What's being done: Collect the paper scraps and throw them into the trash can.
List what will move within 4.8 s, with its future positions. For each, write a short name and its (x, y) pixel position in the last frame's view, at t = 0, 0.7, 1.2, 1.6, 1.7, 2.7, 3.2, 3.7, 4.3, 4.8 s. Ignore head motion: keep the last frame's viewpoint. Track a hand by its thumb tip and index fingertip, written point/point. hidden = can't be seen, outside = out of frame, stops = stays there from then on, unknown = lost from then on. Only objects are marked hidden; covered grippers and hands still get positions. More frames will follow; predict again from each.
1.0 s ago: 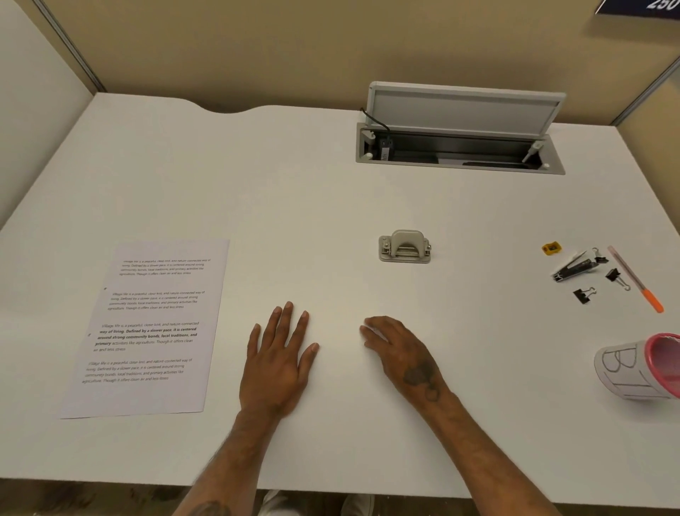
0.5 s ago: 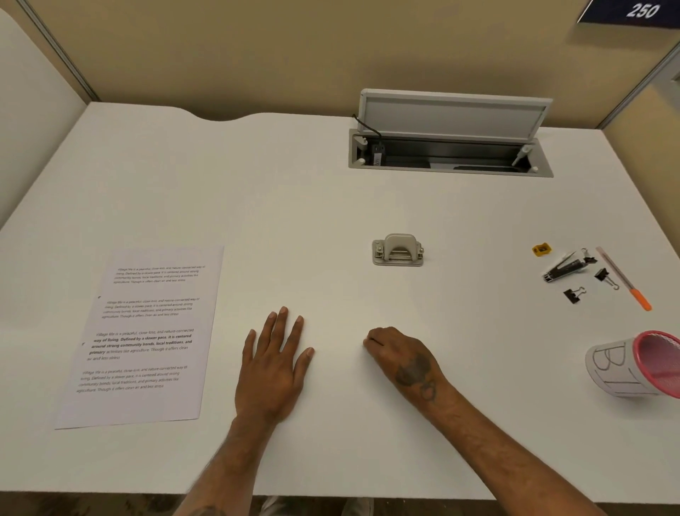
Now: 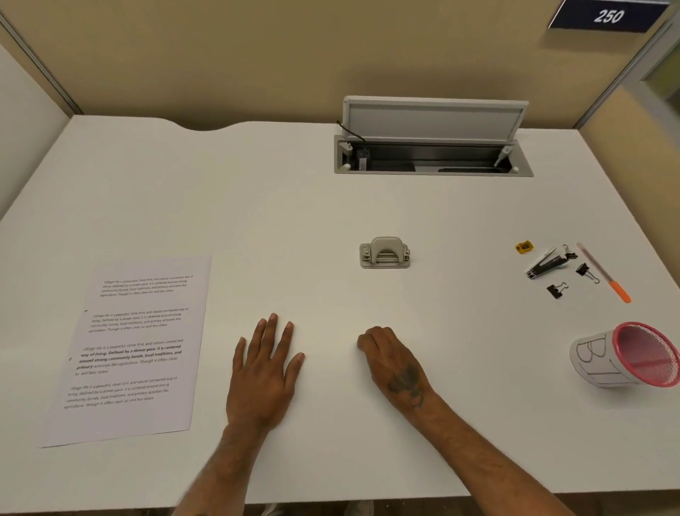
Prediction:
small bunch of white paper scraps: hidden (543, 342) (655, 343) hidden hidden hidden hidden hidden hidden hidden
right hand: (384, 357)/(369, 356) (536, 344)/(546, 340) (670, 353)/(655, 342) outside/(672, 337) outside/(671, 336) (457, 358)/(472, 334) (335, 374)/(376, 336) (409, 437)/(472, 419) (331, 359)/(379, 330) (359, 346)/(367, 341)

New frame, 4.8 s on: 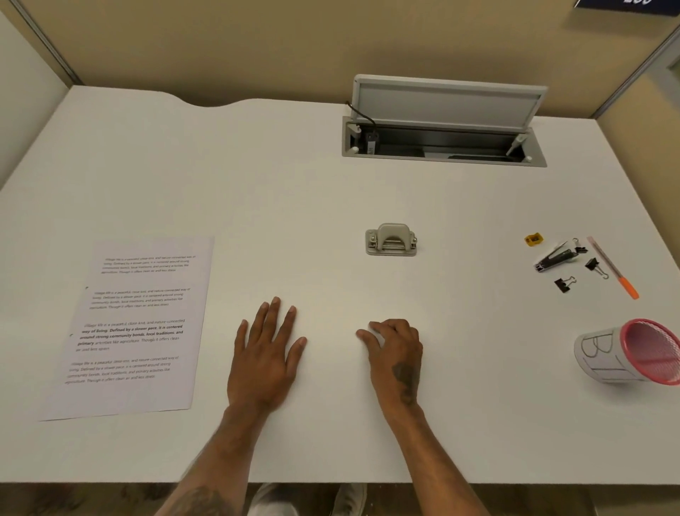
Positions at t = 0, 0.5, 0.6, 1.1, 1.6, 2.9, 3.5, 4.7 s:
tiny white paper scrap: (367, 329) (389, 325) (394, 324) (420, 319) hidden hidden hidden hidden
tiny white paper scrap: hidden hidden hidden hidden hidden (363, 333) (409, 317) hidden
right hand: (362, 332)/(370, 328) (368, 331)/(367, 335) (371, 329)/(369, 335) (419, 326)/(412, 325) outside/(667, 340) (365, 329)/(381, 345) (410, 319)/(397, 319) outside/(679, 341)

